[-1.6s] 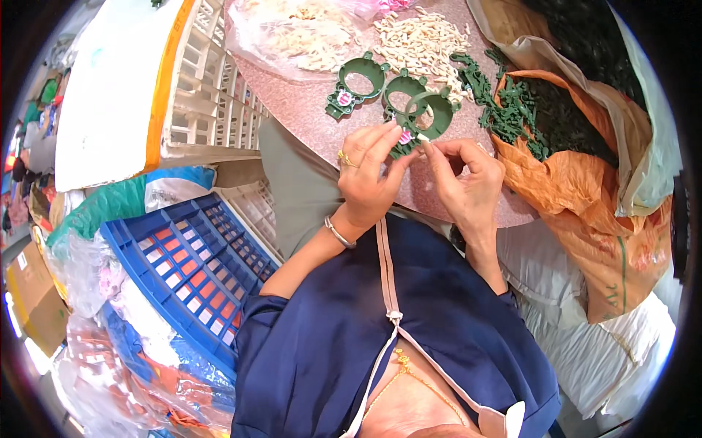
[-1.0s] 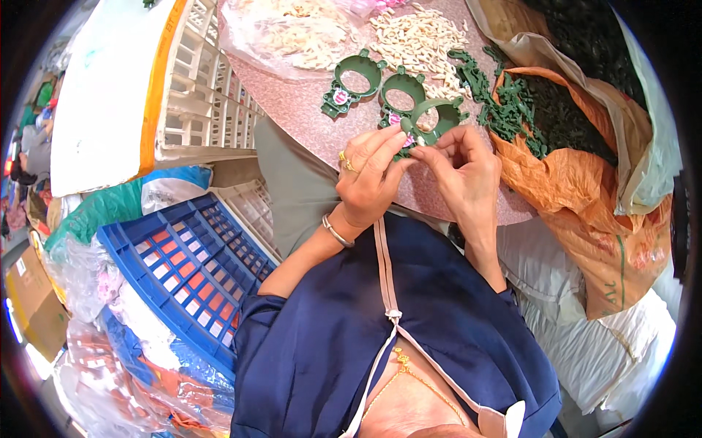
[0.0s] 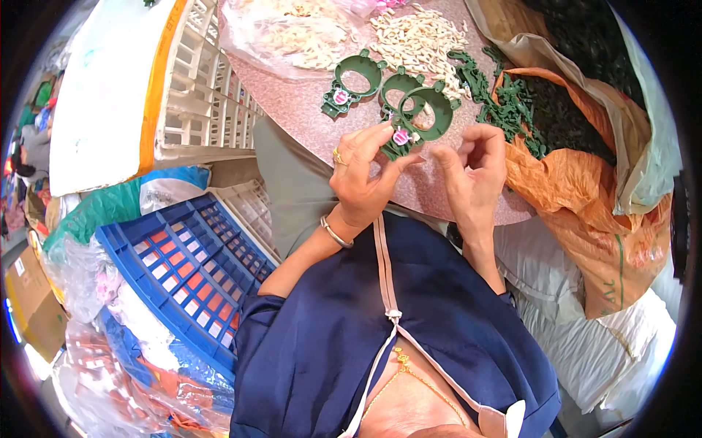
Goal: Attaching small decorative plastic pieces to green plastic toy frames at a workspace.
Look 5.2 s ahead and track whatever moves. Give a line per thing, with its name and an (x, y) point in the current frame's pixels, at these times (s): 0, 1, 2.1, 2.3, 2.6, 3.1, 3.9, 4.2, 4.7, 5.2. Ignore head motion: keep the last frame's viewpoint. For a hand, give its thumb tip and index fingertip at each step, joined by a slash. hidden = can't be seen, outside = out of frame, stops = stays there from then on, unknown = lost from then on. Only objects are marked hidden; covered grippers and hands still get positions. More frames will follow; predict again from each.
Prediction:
green ring-shaped toy frame with pink button: (417, 120) (405, 104) (407, 107) (407, 106) (408, 111) (409, 106) (400, 101) (406, 105) (415, 111) (416, 116)
small cream plastic piece: (415, 137) (414, 118) (418, 124) (417, 123) (416, 126) (426, 123) (441, 119) (417, 120) (418, 123) hidden
left hand: (411, 156)/(390, 129) (400, 145)/(382, 102) (396, 144)/(384, 107) (398, 148)/(387, 108) (399, 155)/(388, 117) (396, 144)/(384, 106) (392, 140)/(377, 101) (398, 145)/(380, 106) (401, 147)/(389, 113) (398, 156)/(393, 118)
right hand: (432, 142)/(454, 131) (413, 128)/(425, 124) (422, 138)/(429, 133) (422, 138)/(428, 134) (413, 136)/(422, 134) (460, 118)/(457, 117) (441, 132)/(441, 117) (427, 129)/(432, 121) (424, 131)/(425, 121) (419, 135)/(447, 103)

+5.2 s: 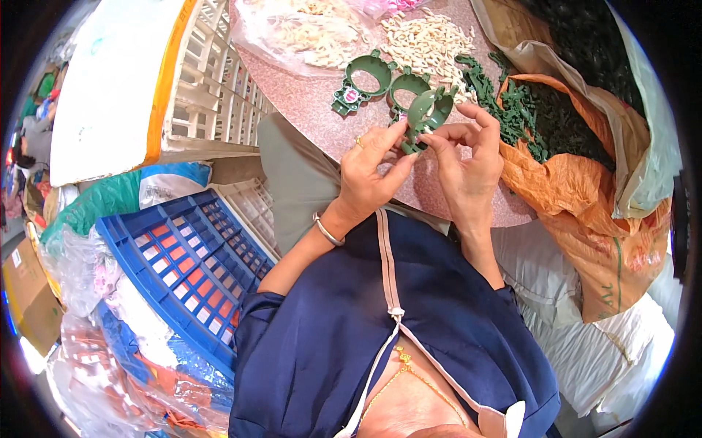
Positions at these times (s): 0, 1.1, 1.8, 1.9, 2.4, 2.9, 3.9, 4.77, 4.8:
green ring-shaped toy frame with pink button: (426, 117) (441, 144) (434, 129) (424, 114) (303, 93) (360, 93) (395, 104) (397, 123) (397, 123)
small cream plastic piece: hidden (442, 158) (429, 141) (420, 128) (305, 113) (362, 114) (400, 116) hidden hidden
left hand: (406, 156)/(403, 118) (410, 138)/(399, 112) (426, 162)/(401, 120) (416, 152)/(390, 113) (299, 129)/(277, 109) (362, 134)/(331, 112) (401, 140)/(371, 111) (404, 149)/(381, 118) (404, 150)/(381, 119)
right hand: (428, 136)/(456, 105) (456, 123)/(469, 119) (461, 115)/(461, 121) (454, 100)/(453, 105) (365, 31)/(367, 32) (369, 35)/(369, 31) (424, 95)/(428, 85) (411, 122)/(404, 113) (410, 123)/(405, 114)

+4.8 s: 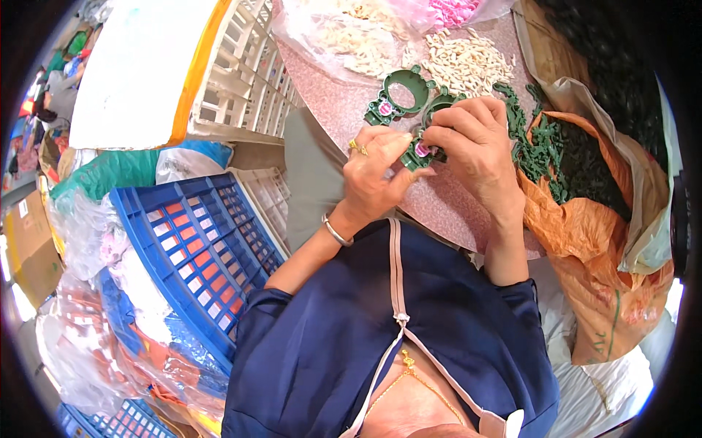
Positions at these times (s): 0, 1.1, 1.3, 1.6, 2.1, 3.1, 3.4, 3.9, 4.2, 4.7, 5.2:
green ring-shaped toy frame with pink button: (426, 143) (444, 152) (431, 163) (387, 181) (386, 185) (407, 164) (408, 165) (411, 164) (416, 162) stops
small green plastic arm piece: hidden hidden hidden hidden hidden hidden hidden (504, 105) (467, 162) (439, 184) (442, 178)
left hand: (428, 170)/(411, 137) (425, 181)/(432, 162) (408, 186)/(412, 163) (356, 187)/(372, 176) (354, 184)/(366, 186) (403, 182)/(391, 164) (403, 184)/(391, 163) (408, 184)/(395, 165) (415, 183)/(401, 161) stops
right hand: (439, 146)/(435, 136) (464, 126)/(462, 117) (446, 136)/(445, 123) (405, 166)/(403, 147) (398, 166)/(397, 159) (534, 121)/(534, 116) (505, 110)/(511, 110) (497, 108)/(498, 86) (456, 170)/(470, 147) (428, 190)/(439, 178) (431, 187)/(436, 176)

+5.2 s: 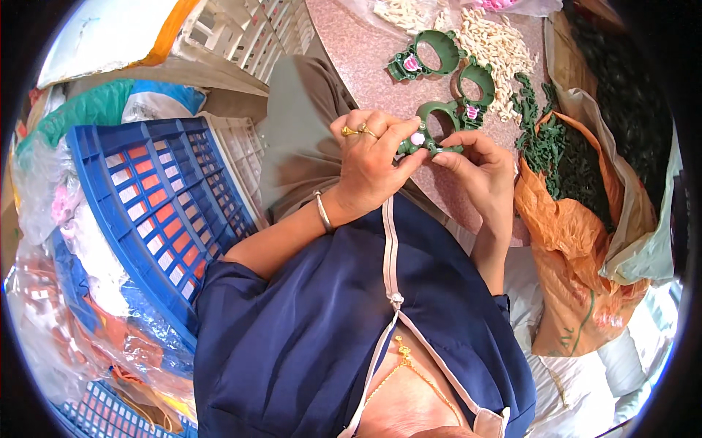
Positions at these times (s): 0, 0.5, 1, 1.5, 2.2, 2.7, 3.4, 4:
small green plastic arm piece: (450, 150) (446, 148) (432, 147) (432, 145) (438, 146) stops
small green plastic arm piece: hidden hidden hidden hidden (534, 128) (444, 131) (428, 119) (428, 115)
right hand: (436, 157)/(443, 146) (438, 154)/(447, 151) (469, 141)/(481, 119) (525, 125)/(528, 126) (552, 124)/(534, 111) (439, 138)/(440, 123) (431, 120)/(433, 111) (509, 73)/(508, 62)

